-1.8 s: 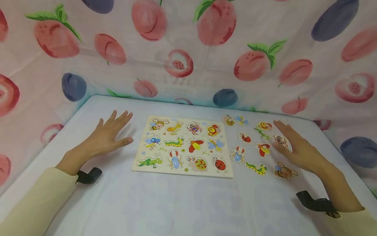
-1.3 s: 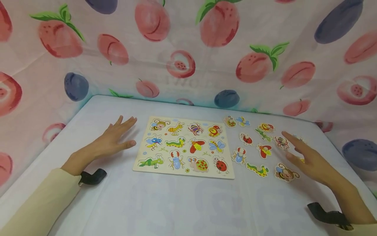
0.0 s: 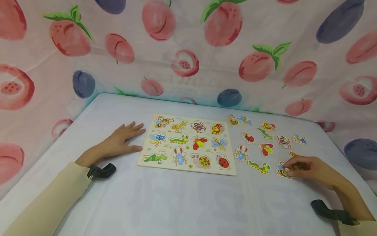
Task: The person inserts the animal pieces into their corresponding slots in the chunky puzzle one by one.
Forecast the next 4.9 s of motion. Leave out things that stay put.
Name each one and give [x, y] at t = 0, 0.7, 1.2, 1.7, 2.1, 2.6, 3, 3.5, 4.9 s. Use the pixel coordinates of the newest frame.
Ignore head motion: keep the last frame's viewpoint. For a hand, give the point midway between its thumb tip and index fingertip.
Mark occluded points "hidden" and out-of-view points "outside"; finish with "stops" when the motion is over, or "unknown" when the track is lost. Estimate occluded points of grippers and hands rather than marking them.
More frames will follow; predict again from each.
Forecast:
bee puzzle piece: [285, 171] [284, 171] [284, 170] [283, 168] [281, 167] [270, 153] [259, 148] [246, 140] [198, 123]
right hand: [285, 169] [284, 170] [283, 171] [282, 169] [280, 166] [271, 154] [258, 148] [246, 140] [199, 123]

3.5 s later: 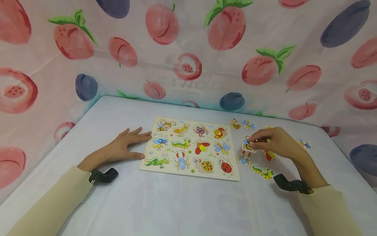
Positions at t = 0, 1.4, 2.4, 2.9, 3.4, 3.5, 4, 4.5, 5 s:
bee puzzle piece: [250, 144] [201, 126] [181, 125] [171, 125] [165, 126] stops
right hand: [250, 144] [202, 127] [182, 123] [173, 123] [166, 125] [165, 125] [164, 125] stops

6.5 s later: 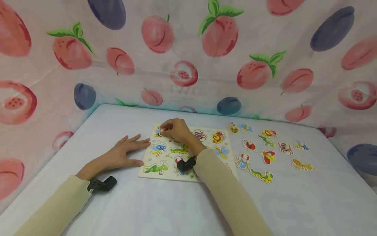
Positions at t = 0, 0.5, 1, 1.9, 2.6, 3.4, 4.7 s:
right hand: [161, 130] [167, 126] [183, 121] [234, 131] [268, 141] [299, 152] [302, 163]

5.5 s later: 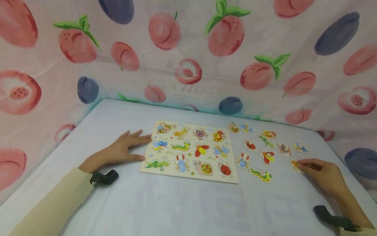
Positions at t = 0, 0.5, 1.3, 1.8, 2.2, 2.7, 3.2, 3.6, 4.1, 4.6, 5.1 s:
orange ant puzzle piece: [297, 166] [297, 166] [293, 162] [287, 156] [279, 148] [265, 139] [253, 134] [239, 131] [230, 128] [219, 125] [210, 123]
right hand: [297, 164] [298, 162] [295, 158] [289, 155] [280, 147] [267, 139] [254, 135] [242, 130] [232, 127] [221, 124] [212, 123]

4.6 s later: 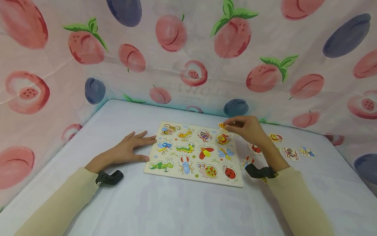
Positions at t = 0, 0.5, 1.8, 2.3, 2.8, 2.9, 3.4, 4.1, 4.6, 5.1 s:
orange ant puzzle piece: [224, 127] [215, 125] [193, 128] [185, 132] [183, 134] stops
right hand: [225, 126] [217, 125] [194, 127] [186, 130] [184, 133] stops

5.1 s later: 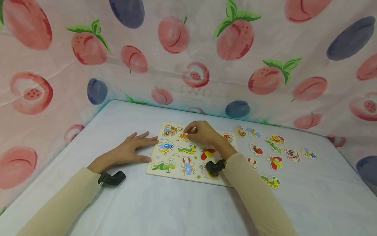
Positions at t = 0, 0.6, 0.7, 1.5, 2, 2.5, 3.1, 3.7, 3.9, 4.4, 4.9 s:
right hand: [187, 135] [193, 129] [195, 129] [215, 128] [231, 128] [253, 129] [275, 138] [291, 145] [295, 147] [292, 152] [292, 153]

